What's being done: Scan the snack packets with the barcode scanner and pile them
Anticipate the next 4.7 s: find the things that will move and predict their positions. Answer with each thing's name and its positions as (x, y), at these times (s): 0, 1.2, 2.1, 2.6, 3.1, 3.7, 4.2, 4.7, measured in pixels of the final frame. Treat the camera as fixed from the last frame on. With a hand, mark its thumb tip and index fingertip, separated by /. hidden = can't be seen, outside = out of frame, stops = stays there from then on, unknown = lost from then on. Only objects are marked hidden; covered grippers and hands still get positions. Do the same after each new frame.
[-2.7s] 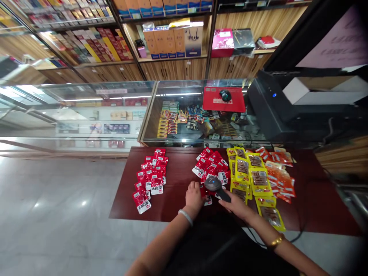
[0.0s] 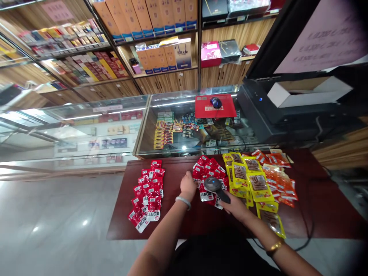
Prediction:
barcode scanner: (216, 188) (165, 209) (215, 195) (221, 185) (178, 185) (164, 189) (196, 187) (219, 187)
red snack packet: (198, 182) (149, 216) hidden hidden hidden hidden hidden hidden
red snack packet: hidden hidden hidden (208, 193) (174, 187) (152, 184) (160, 180) (160, 180)
left hand: (197, 182)/(192, 176) (148, 216)/(141, 217) (204, 193)/(204, 186) (209, 190)/(205, 183) (173, 192)/(168, 188) (149, 188)/(143, 185) (159, 183)/(153, 179) (207, 195)/(199, 182)
right hand: (218, 201)/(216, 193) (169, 223)/(168, 210) (219, 209)/(217, 199) (224, 199)/(223, 192) (181, 198)/(180, 188) (167, 201)/(167, 190) (199, 201)/(198, 192) (221, 202)/(219, 196)

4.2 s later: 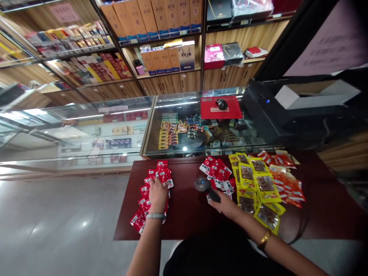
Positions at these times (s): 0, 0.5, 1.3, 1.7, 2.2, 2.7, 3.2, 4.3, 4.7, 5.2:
barcode scanner: (205, 187) (227, 187) (221, 188) (222, 190) (196, 191) (173, 193) (205, 186) (197, 182) (173, 194) (188, 189)
red snack packet: hidden (217, 200) (217, 200) (214, 198) (191, 196) (160, 190) (157, 188) (157, 188) hidden hidden
red snack packet: hidden hidden hidden hidden hidden hidden hidden (188, 187) (157, 202) (157, 200)
left hand: (167, 183)/(161, 179) (215, 196)/(206, 182) (209, 195)/(205, 189) (214, 199)/(207, 192) (187, 195)/(186, 198) (156, 190)/(154, 193) (191, 183)/(191, 179) (186, 186)/(184, 186) (154, 198)/(153, 200) (165, 191)/(161, 189)
right hand: (209, 201)/(207, 192) (230, 201)/(228, 196) (223, 203)/(222, 196) (225, 204)/(224, 199) (201, 205)/(198, 194) (178, 207)/(176, 194) (209, 200)/(208, 189) (200, 195)/(198, 185) (179, 208)/(177, 195) (193, 203)/(192, 191)

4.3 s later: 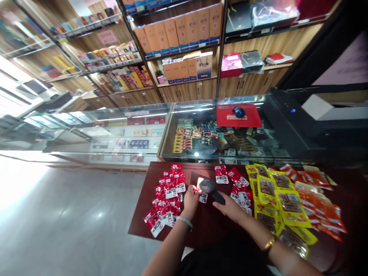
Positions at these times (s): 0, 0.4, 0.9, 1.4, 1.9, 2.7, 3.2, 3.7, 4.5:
barcode scanner: (210, 189) (187, 198) (202, 195) (236, 181) (231, 184) (188, 190) (190, 192) (236, 186) (236, 189)
red snack packet: (201, 193) (170, 203) (170, 202) (171, 200) (171, 200) hidden hidden hidden hidden
red snack packet: (221, 176) (221, 176) (221, 176) (220, 170) (213, 181) (182, 194) (177, 195) (188, 199) (188, 199)
left hand: (199, 192)/(197, 191) (168, 199)/(166, 201) (178, 194)/(174, 191) (220, 178)/(215, 172) (209, 183)/(207, 184) (178, 195)/(176, 196) (168, 197)/(165, 194) (224, 186)/(224, 182) (219, 192)/(215, 191)
right hand: (214, 203)/(212, 192) (192, 213)/(190, 200) (206, 210)/(205, 198) (237, 195)/(235, 190) (233, 198)/(232, 192) (191, 204)/(190, 194) (192, 206)/(192, 194) (236, 198)/(235, 193) (238, 203)/(236, 195)

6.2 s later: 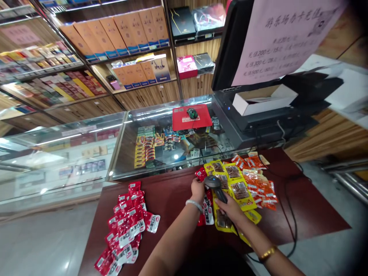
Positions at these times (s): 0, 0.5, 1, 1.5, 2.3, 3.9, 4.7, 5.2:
barcode scanner: (215, 186) (196, 190) (149, 223) (146, 224) (212, 216) (141, 234) (191, 216) (224, 210)
red snack packet: (201, 175) (191, 186) (149, 228) (138, 230) hidden hidden hidden hidden
red snack packet: (203, 219) (203, 219) (203, 219) (203, 219) (202, 217) (142, 234) hidden hidden
left hand: (207, 180)/(203, 177) (186, 190)/(188, 192) (138, 223)/(140, 227) (128, 232)/(126, 228) (194, 220)/(192, 214) (128, 231)/(129, 238) (187, 212)/(188, 208) (206, 201)/(203, 195)
right hand: (214, 198)/(216, 196) (197, 203)/(198, 194) (152, 239)/(152, 223) (148, 242)/(148, 225) (218, 233)/(215, 218) (146, 253)/(148, 235) (194, 235)/(194, 219) (226, 227)/(224, 218)

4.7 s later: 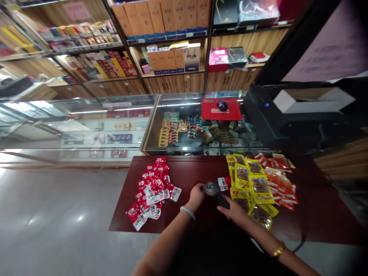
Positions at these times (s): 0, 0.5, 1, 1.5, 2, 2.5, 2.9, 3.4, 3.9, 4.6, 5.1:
barcode scanner: (214, 192) (244, 195) (215, 183) (181, 196) (178, 199) (210, 190) (251, 186) (256, 176) (215, 168) (222, 166) (252, 173)
red snack packet: (224, 183) (226, 180) (201, 186) (168, 212) (164, 212) (166, 208) stops
yellow snack packet: hidden hidden hidden hidden hidden hidden (245, 189) (241, 174) (203, 167) (182, 161) (182, 162)
left hand: (206, 190)/(207, 187) (224, 185)/(222, 180) (200, 188)/(198, 189) (168, 212)/(166, 214) (166, 215)/(161, 217) unknown
right hand: (217, 206)/(215, 195) (246, 207)/(242, 202) (217, 195)/(215, 187) (186, 208)/(184, 198) (184, 214)/(181, 202) (216, 207)/(212, 193) (253, 199)/(249, 191) (258, 189)/(254, 185) (217, 178)/(216, 177) (223, 176)/(222, 175) (250, 182)/(249, 184)

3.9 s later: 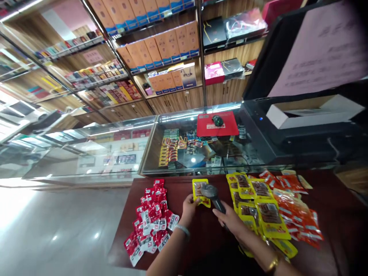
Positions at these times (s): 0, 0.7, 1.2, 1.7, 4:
barcode scanner: (212, 195) (219, 191) (255, 200) hidden (234, 208)
yellow snack packet: (201, 192) (180, 184) stops
yellow snack packet: (233, 182) (233, 182) (235, 180) (217, 189) (190, 195)
left hand: (201, 198)/(198, 197) (184, 189)/(178, 186) (242, 190)/(241, 189) (218, 195)/(214, 195) (220, 209)/(219, 206)
right hand: (213, 208)/(213, 204) (221, 205)/(221, 202) (253, 213)/(252, 213) unknown

